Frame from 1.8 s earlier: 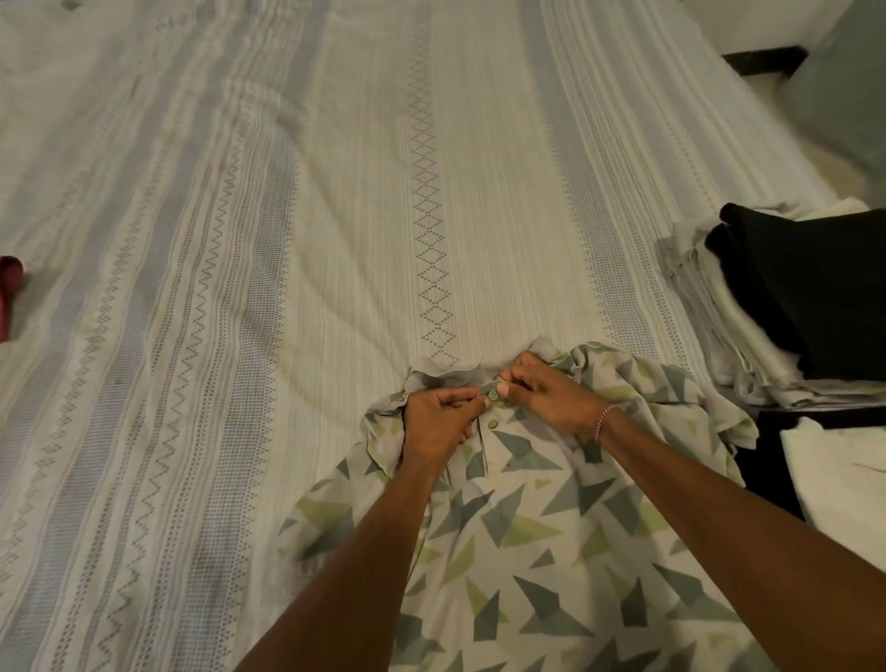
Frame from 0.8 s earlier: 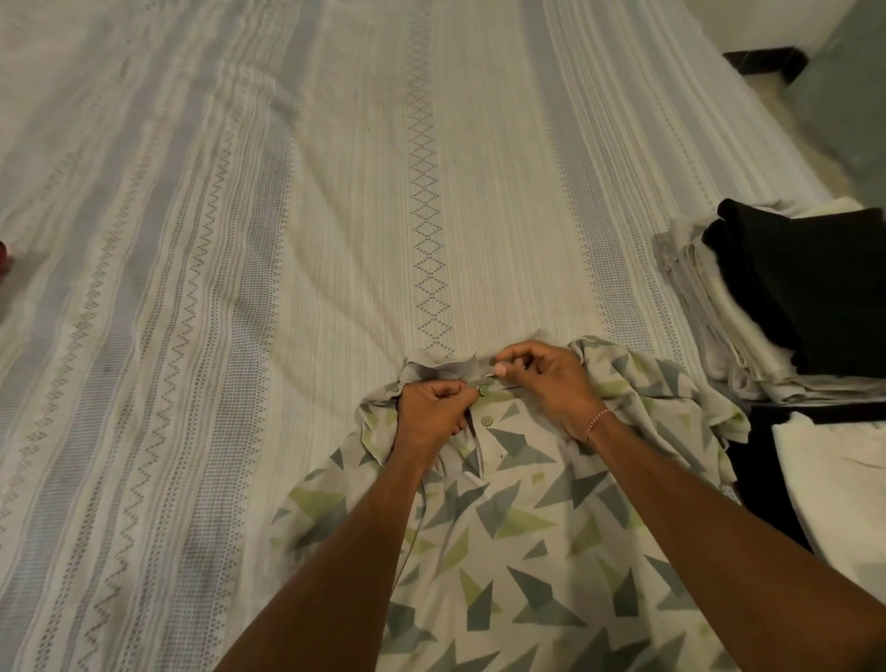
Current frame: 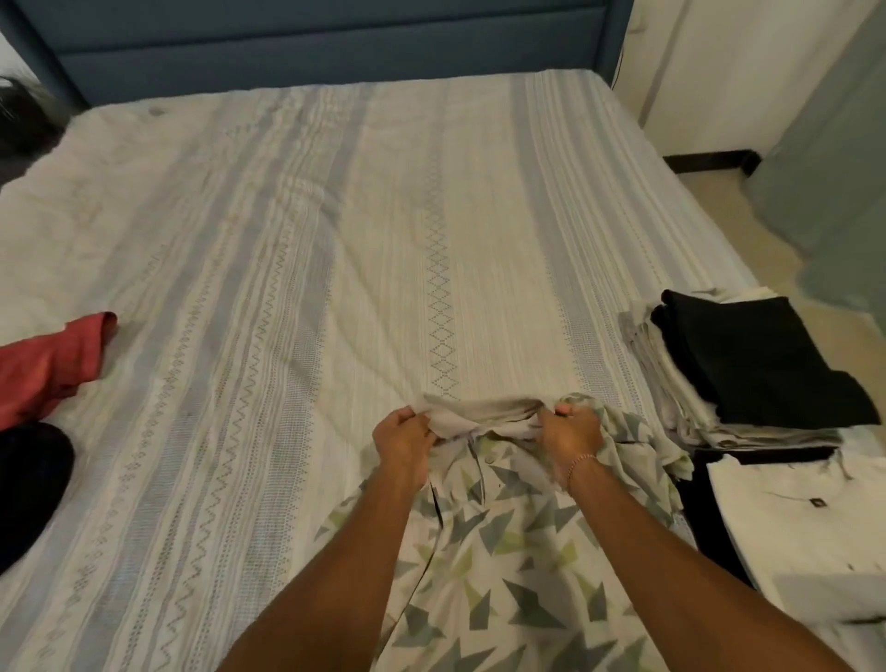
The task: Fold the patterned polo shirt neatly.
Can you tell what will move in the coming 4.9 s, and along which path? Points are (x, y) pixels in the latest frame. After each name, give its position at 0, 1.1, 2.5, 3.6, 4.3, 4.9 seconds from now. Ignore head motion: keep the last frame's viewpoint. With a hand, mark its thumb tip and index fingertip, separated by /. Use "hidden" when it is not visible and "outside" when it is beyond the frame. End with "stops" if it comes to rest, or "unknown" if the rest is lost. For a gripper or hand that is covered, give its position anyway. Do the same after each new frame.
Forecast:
grey polo shirt with green triangle pattern: (509, 561) (520, 634) outside hidden hidden hidden
left hand: (430, 422)/(430, 412) (409, 417)/(423, 440) (481, 371)/(531, 441) unknown
right hand: (541, 412)/(542, 413) (562, 441)/(556, 434) (485, 513)/(507, 417) unknown

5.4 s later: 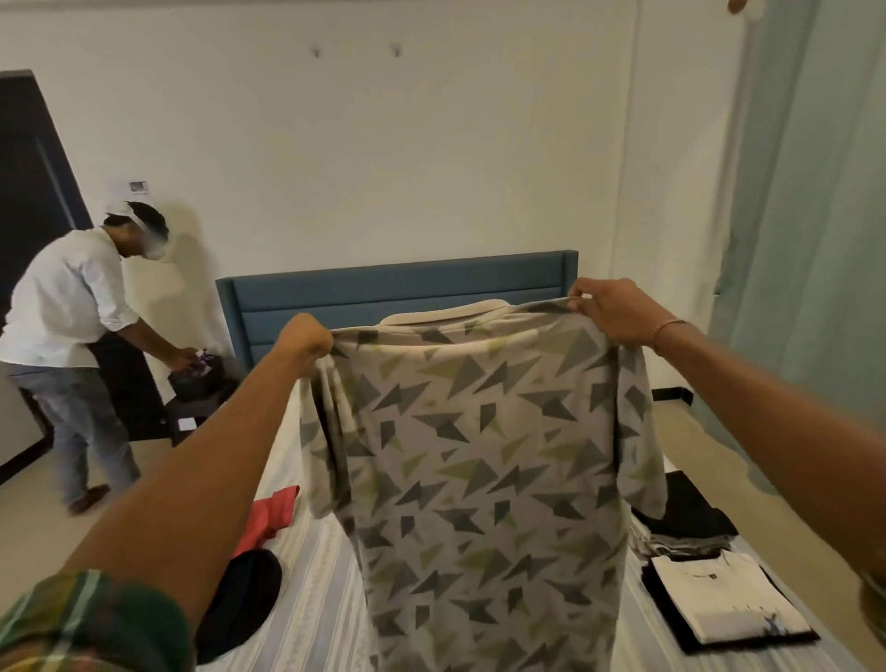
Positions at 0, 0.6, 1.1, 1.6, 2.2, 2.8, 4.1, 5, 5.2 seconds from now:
grey polo shirt with green triangle pattern: (485, 499) (473, 482) (553, 581) outside (526, 598) (504, 603) (502, 592) (521, 610) (498, 605)
left hand: (310, 346)/(319, 347) (314, 286)/(305, 298) (348, 317)/(307, 330) (402, 398)/(343, 403) (417, 469)/(395, 473) (435, 517)/(414, 523) (467, 498)/(465, 501) (527, 548)/(519, 526) (570, 546)/(572, 528)
right hand: (570, 298)/(570, 307) (621, 267)/(644, 278) (720, 308)/(783, 303) (755, 382)/(814, 375) (589, 458)/(622, 462) (546, 510)/(571, 514) (517, 500)/(521, 500) (572, 535)/(574, 525) (586, 546)/(597, 534)

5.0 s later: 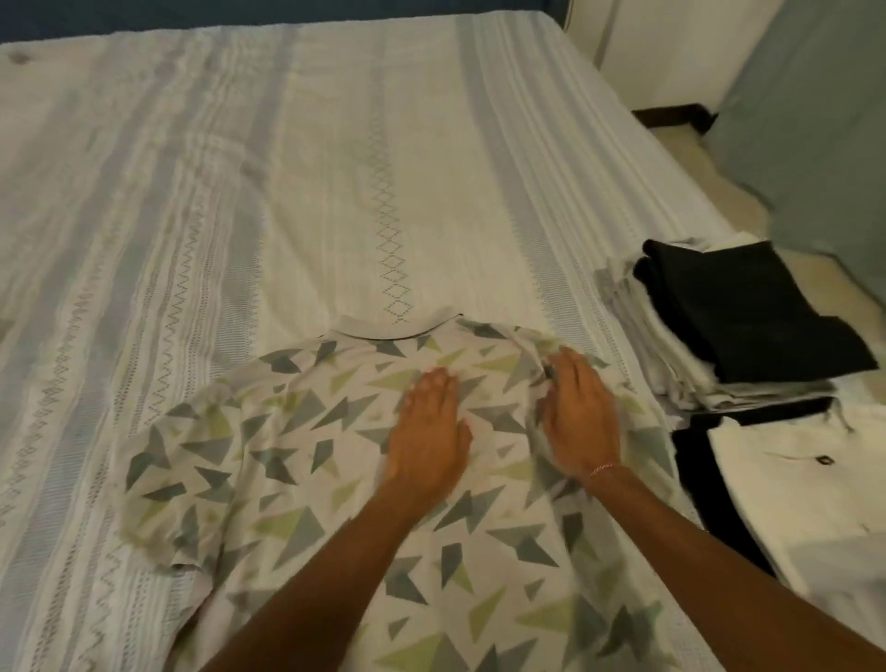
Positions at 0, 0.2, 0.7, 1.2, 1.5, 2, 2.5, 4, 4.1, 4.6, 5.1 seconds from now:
grey polo shirt with green triangle pattern: (443, 533) (402, 514) (421, 499) (422, 495) (425, 493) (414, 501) (413, 563) (379, 526) (379, 529) (382, 539) (400, 602)
left hand: (463, 415)/(450, 370) (548, 400)/(553, 363) (602, 412)/(582, 355) (620, 417)/(575, 348) (642, 442)/(578, 340) (625, 416)/(576, 342) (287, 426)/(268, 408) (90, 437)/(113, 468) (107, 455)/(127, 474) (88, 460)/(101, 463) (82, 449)/(87, 461)
right hand: (555, 384)/(560, 360) (578, 397)/(597, 367) (665, 396)/(667, 390) (693, 376)/(700, 369) (671, 430)/(684, 361) (630, 421)/(627, 386) (411, 435)/(419, 395) (200, 464)/(243, 398) (200, 464)/(243, 397) (199, 458)/(240, 397) (94, 611)/(143, 535)

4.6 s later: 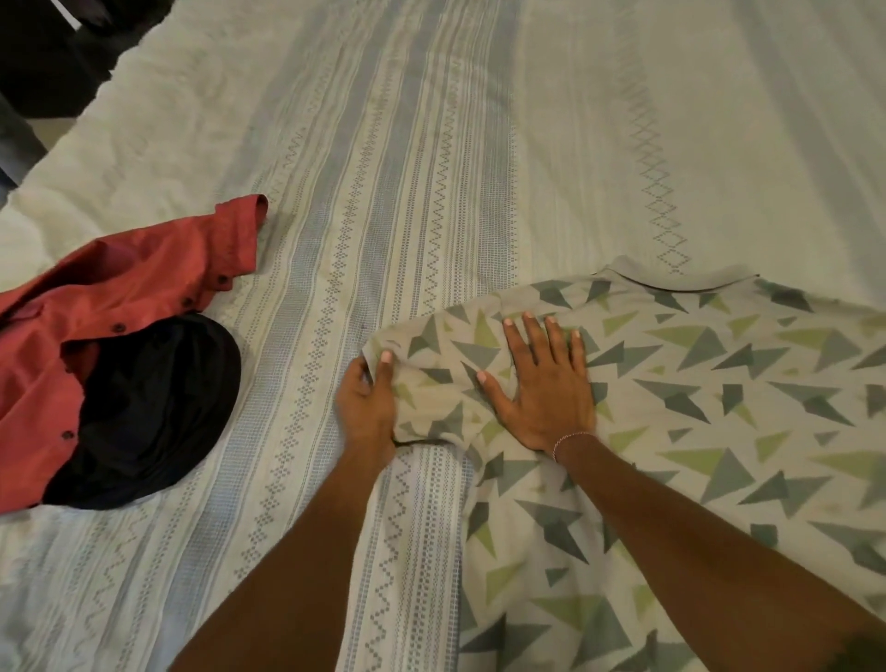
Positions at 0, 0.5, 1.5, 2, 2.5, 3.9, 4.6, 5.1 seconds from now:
grey polo shirt with green triangle pattern: (699, 499) (720, 570) outside outside outside outside outside outside
left hand: (390, 350)/(392, 356) (388, 339)/(379, 352) outside outside outside outside outside outside
right hand: (484, 372)/(514, 321) (415, 487)/(439, 430) outside outside outside outside outside outside

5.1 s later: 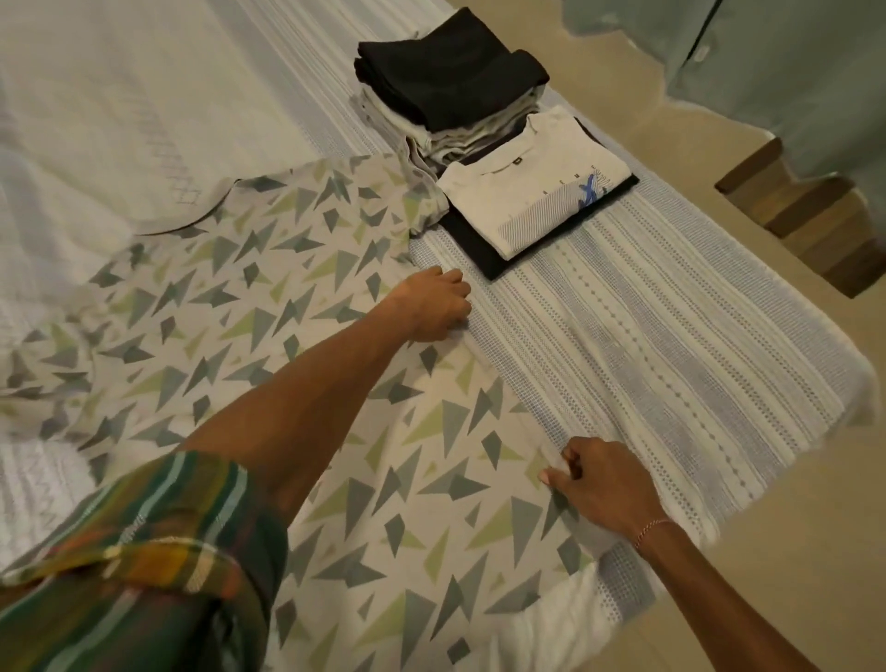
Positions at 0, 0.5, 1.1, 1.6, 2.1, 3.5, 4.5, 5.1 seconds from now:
grey polo shirt with green triangle pattern: (312, 402) (263, 428) (265, 450) (246, 445) (244, 447) (221, 363) (228, 371) (209, 382)
left hand: (462, 322)/(459, 313) (380, 327)/(380, 321) (290, 404)/(297, 390) (357, 401)/(350, 367) (356, 414)/(342, 367) (142, 251)/(162, 250) (108, 310)/(162, 310) (111, 296)/(124, 319)
right hand: (541, 466)/(572, 477) (488, 560)/(470, 521) (423, 650)/(386, 561) (344, 485)/(355, 441) (343, 641)/(381, 511) (240, 269)/(237, 255) (212, 242)/(224, 209) (172, 349)/(164, 334)

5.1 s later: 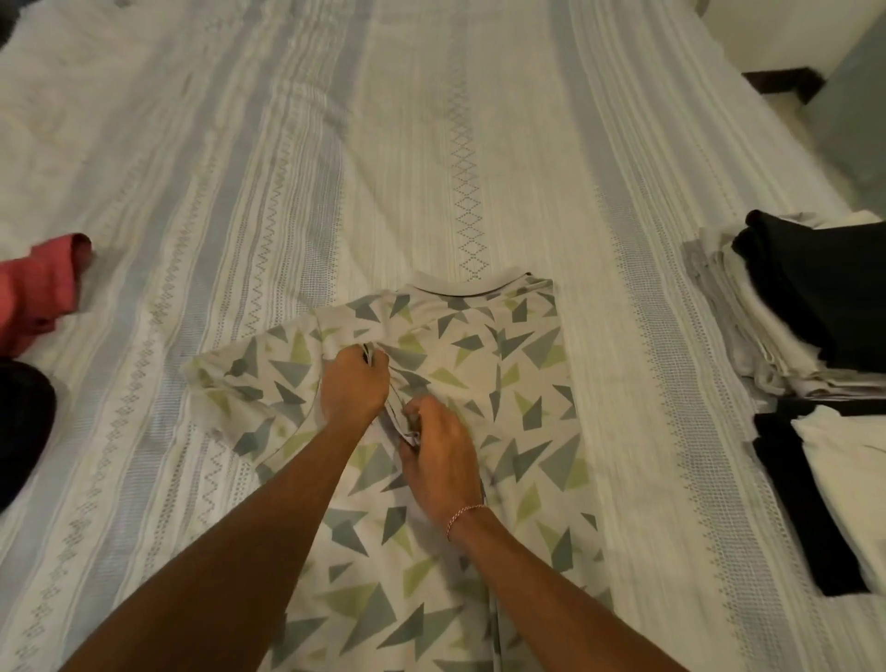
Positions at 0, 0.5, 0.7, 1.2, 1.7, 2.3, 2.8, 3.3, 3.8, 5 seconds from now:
grey polo shirt with green triangle pattern: (422, 499) (449, 480) (450, 480) (444, 483) (445, 495) (414, 625) (403, 671) outside outside outside
left hand: (375, 345)/(376, 377) (523, 300)/(517, 312) (532, 315)/(527, 338) (511, 371)/(512, 343) (500, 378)/(500, 335) (254, 591)/(239, 594) outside outside outside outside
right hand: (402, 436)/(408, 420) (533, 390)/(522, 412) (554, 400)/(561, 409) (522, 403)/(533, 367) (472, 452)/(537, 364) (337, 573)/(353, 510) (220, 590)/(259, 580) (218, 610)/(253, 564) (252, 595)/(266, 614) (478, 574)/(488, 571)

